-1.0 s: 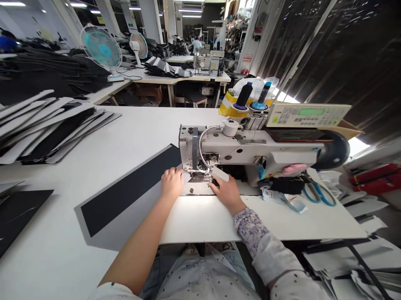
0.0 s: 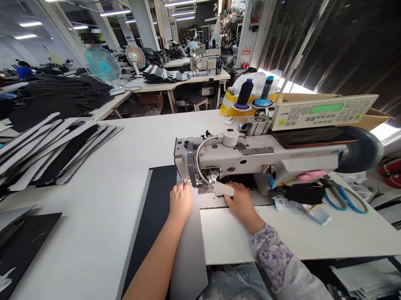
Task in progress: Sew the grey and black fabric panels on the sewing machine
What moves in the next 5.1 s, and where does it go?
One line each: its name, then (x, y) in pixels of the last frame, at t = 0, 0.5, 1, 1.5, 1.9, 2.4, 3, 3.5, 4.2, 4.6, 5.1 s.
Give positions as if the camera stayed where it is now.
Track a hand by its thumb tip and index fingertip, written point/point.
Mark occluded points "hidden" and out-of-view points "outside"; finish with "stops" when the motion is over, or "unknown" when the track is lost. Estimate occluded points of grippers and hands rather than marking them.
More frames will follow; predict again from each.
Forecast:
grey fabric panel with black stripe: (166, 238) (163, 236) (163, 236) (162, 233) (162, 228) (165, 211) (166, 207) (165, 213) (163, 211) (165, 199) (164, 197)
small black fabric loop: hidden hidden (199, 209) (197, 189) (198, 188) hidden hidden hidden hidden hidden hidden
small white label: hidden hidden hidden hidden hidden hidden (282, 198) (201, 196) (194, 193) hidden hidden
left hand: (189, 190)/(189, 189) (200, 206)/(201, 198) (194, 208)/(192, 216) (190, 198)/(195, 194) (191, 194)/(194, 191) (190, 190)/(192, 187) (189, 207)/(190, 196) (199, 193)/(197, 197) (192, 192)/(192, 191) (188, 184)/(189, 185) (195, 202)/(197, 204)
right hand: (227, 192)/(224, 189) (211, 200)/(208, 202) (200, 213)/(201, 208) (206, 193)/(199, 192) (207, 190)/(200, 187) (217, 197)/(212, 192) (287, 205)/(286, 207) (203, 200)/(205, 204) (196, 205)/(192, 199) (223, 190)/(219, 190) (199, 204)/(201, 202)

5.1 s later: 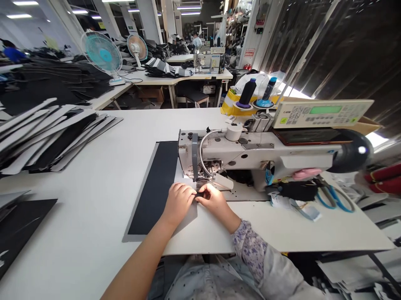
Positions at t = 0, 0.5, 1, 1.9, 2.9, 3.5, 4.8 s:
grey fabric panel with black stripe: (163, 187) (162, 187) (162, 182) (167, 166) (147, 196) (150, 192) (152, 173)
small black fabric loop: hidden hidden hidden hidden (160, 161) (162, 158) (162, 144)
small white label: hidden hidden hidden hidden (164, 171) (167, 168) (167, 153)
small black fabric loop: (200, 195) (196, 182) hidden hidden (176, 169) (179, 166) (177, 150)
left hand: (193, 195)/(196, 196) (192, 189)/(195, 187) (190, 186)/(191, 187) (186, 183)/(188, 182) (191, 194)/(196, 192) (191, 212)/(196, 200) (185, 182)/(188, 183)
right hand: (197, 197)/(200, 195) (202, 187)/(197, 186) (194, 209)/(195, 209) (196, 192)/(194, 186) (194, 201)/(199, 207) (200, 204)/(203, 209) (197, 188)/(197, 185)

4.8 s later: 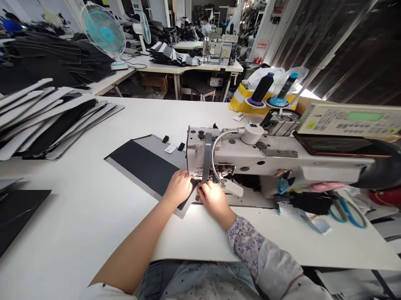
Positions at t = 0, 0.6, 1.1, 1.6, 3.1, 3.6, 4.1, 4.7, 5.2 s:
grey fabric panel with black stripe: (154, 169) (137, 189) (130, 208) (135, 199) hidden hidden (140, 234) (123, 262) (125, 266)
small black fabric loop: (165, 139) (143, 155) (131, 169) (133, 162) hidden hidden (87, 263) (81, 270) (85, 274)
small white label: (170, 148) (154, 162) (146, 173) (148, 167) hidden hidden (116, 234) (112, 240) (114, 242)
small black fabric loop: (181, 147) (165, 156) (156, 164) (158, 158) hidden hidden (116, 216) (111, 221) (114, 222)
long light grey fabric strip: hidden hidden hidden hidden hidden (243, 227) (176, 241) (173, 251) (169, 252)
left hand: (188, 181)/(191, 182) (186, 183)/(189, 179) (194, 190)/(199, 186) (188, 184)/(193, 182) unknown
right hand: (200, 189)/(200, 185) (199, 188)/(202, 188) (198, 190)/(199, 193) (194, 215)/(199, 188) unknown

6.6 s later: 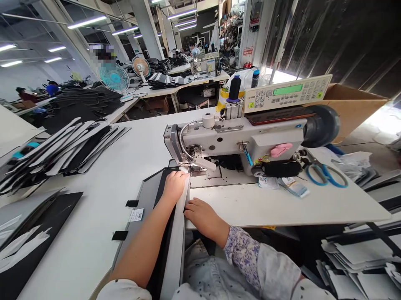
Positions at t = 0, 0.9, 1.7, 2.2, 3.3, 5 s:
grey fabric panel with black stripe: (145, 229) (156, 197) (163, 175) (163, 165) (162, 148) (176, 174)
small black fabric loop: (119, 236) (133, 200) (144, 171) (147, 161) (144, 152) hidden
small white label: (136, 215) (146, 185) (154, 162) (156, 153) (151, 144) hidden
small black fabric loop: (132, 203) (142, 177) (151, 156) (152, 148) (147, 140) hidden
long light grey fabric strip: (177, 233) (182, 211) (184, 176) (184, 175) (177, 130) hidden
left hand: (182, 180)/(189, 176) (184, 188)/(188, 181) (181, 186)/(187, 181) (182, 192)/(186, 188) (179, 175)/(183, 173) unknown
right hand: (188, 216)/(188, 218) (190, 206)/(187, 207) (188, 213)/(185, 213) (189, 193)/(187, 193) (195, 189)/(187, 185) unknown

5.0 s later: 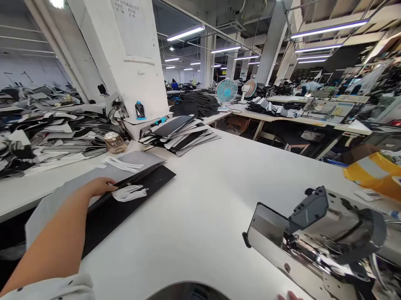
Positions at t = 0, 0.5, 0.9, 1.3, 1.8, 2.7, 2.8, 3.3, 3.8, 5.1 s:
plain grey fabric panel: hidden (237, 232) (259, 215) (262, 218) (260, 215) (267, 192) (268, 193) (267, 189) (259, 192) (223, 227)

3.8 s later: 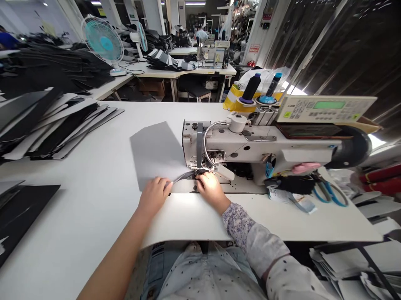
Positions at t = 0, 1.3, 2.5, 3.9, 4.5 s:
plain grey fabric panel: (158, 157) (133, 210) (149, 218) (143, 227) (145, 222)
black rectangular fabric panel: hidden hidden outside (147, 198) (157, 195)
left hand: (171, 185)/(170, 184) (191, 183)/(198, 176) outside (135, 189)/(136, 185) (96, 196)/(91, 194)
right hand: (198, 180)/(196, 180) (196, 183)/(200, 190) (195, 190)/(203, 197) (171, 239)/(164, 234) (166, 240)/(157, 235)

